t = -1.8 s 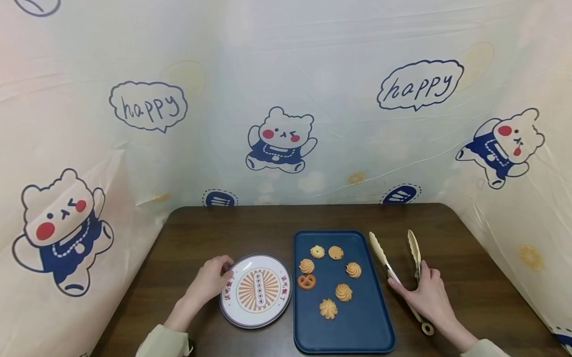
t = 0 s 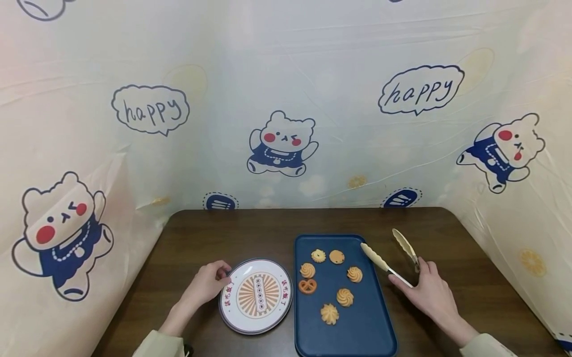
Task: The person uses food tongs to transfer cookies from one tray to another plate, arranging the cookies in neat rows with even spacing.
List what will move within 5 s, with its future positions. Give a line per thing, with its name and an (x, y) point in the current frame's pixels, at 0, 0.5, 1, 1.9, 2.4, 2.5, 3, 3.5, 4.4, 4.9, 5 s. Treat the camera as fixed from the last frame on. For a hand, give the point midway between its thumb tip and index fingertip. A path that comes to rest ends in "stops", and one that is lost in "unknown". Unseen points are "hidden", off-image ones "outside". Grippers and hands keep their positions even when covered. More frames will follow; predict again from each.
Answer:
metal tongs with cream tips: (402, 271) (399, 261) (395, 274) (392, 280) (388, 276) (385, 275) (356, 266) (329, 265) (290, 270) (283, 270) (283, 270)
golden swirl cookie: (354, 274) (354, 274) (354, 274) (355, 273) (350, 268) (348, 266) (321, 260) (294, 261) (257, 270) (252, 272) (252, 272)
right hand: (399, 268) (395, 261) (386, 278) (384, 284) (379, 278) (376, 277) (349, 268) (321, 266) (280, 272) (274, 273) (273, 272)

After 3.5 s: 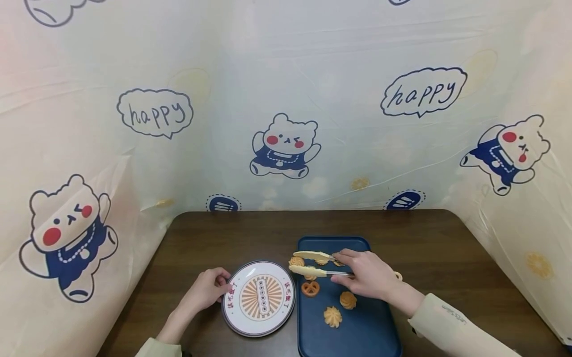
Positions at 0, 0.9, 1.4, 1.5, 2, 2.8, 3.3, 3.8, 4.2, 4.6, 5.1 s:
metal tongs with cream tips: (332, 267) (293, 272) (285, 272) (285, 272) (285, 273) (309, 259) (343, 251) (368, 259) (372, 266) stops
golden swirl cookie: (297, 263) (260, 272) (254, 274) stops
right hand: (324, 268) (283, 274) (276, 275) (276, 274) (275, 275) (301, 261) (336, 253) (360, 259) (364, 266) stops

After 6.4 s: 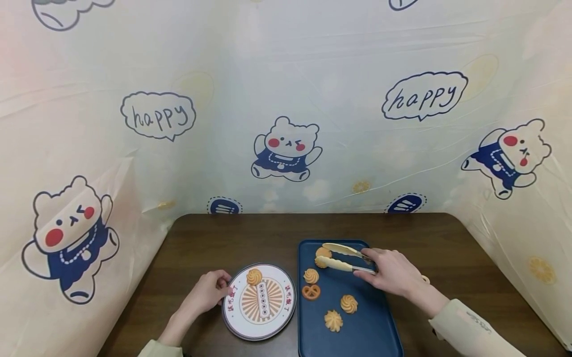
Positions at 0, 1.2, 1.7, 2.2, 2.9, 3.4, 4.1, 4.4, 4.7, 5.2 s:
metal tongs with cream tips: (358, 263) (315, 276) (306, 277) (305, 278) (305, 277) (306, 278) (341, 256) (351, 261) (356, 263) (355, 266)
round cookie with dark specks: (324, 254) (280, 274) (274, 276) stops
right hand: (350, 264) (305, 279) (298, 280) (296, 280) (296, 281) (297, 280) (331, 257) (342, 261) (345, 266) (346, 268)

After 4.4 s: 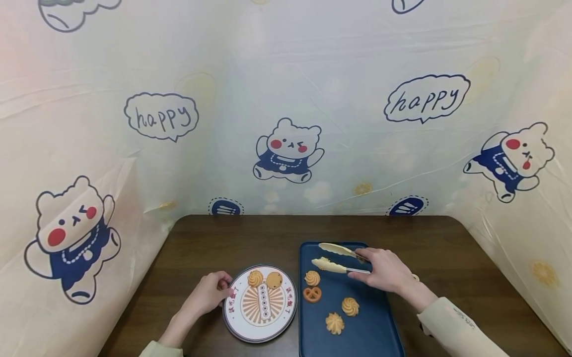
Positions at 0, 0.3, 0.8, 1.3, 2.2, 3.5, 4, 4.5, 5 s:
metal tongs with cream tips: (353, 263) (357, 266) (357, 269) (357, 270) (347, 265) (285, 287) (278, 293) stops
pale yellow flower cookie: (324, 263) (324, 263) (324, 263) (323, 263) (313, 258) (250, 290) (245, 296) stops
right hand: (343, 263) (346, 268) (347, 270) (347, 272) (338, 267) (277, 290) (269, 296) stops

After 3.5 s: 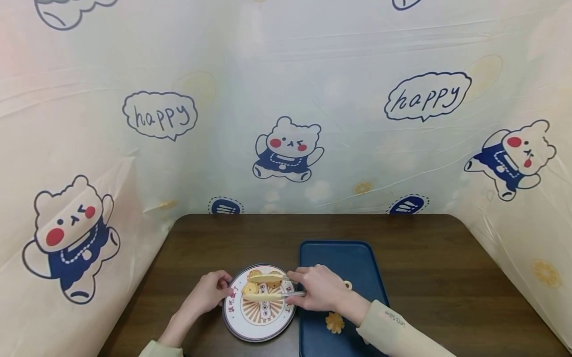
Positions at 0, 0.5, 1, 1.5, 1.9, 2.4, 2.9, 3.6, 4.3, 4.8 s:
metal tongs with cream tips: (285, 287) (278, 292) (277, 294) (277, 293) (279, 291) (302, 274) (327, 270) (345, 274) stops
right hand: (277, 289) (269, 296) (269, 297) (267, 298) (270, 293) (294, 277) (318, 272) (334, 276) stops

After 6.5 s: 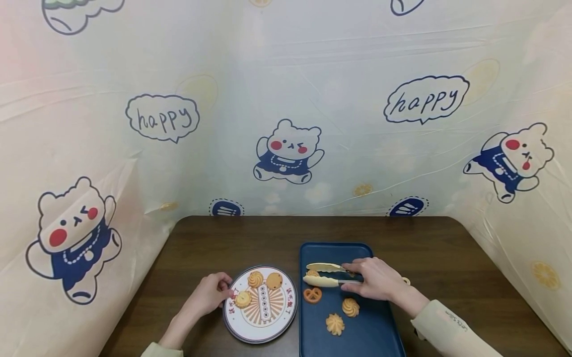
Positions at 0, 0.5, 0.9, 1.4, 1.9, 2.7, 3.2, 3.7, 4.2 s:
metal tongs with cream tips: (344, 275) (344, 274) (340, 273) (322, 274) (302, 280) (292, 290) (292, 290) (294, 291) (300, 288)
golden swirl cookie: (313, 275) (313, 274) (308, 271) (291, 274) (272, 283) (263, 295) stops
right hand: (334, 277) (334, 276) (331, 275) (314, 275) (295, 283) (284, 293) (283, 293) (285, 293) (294, 289)

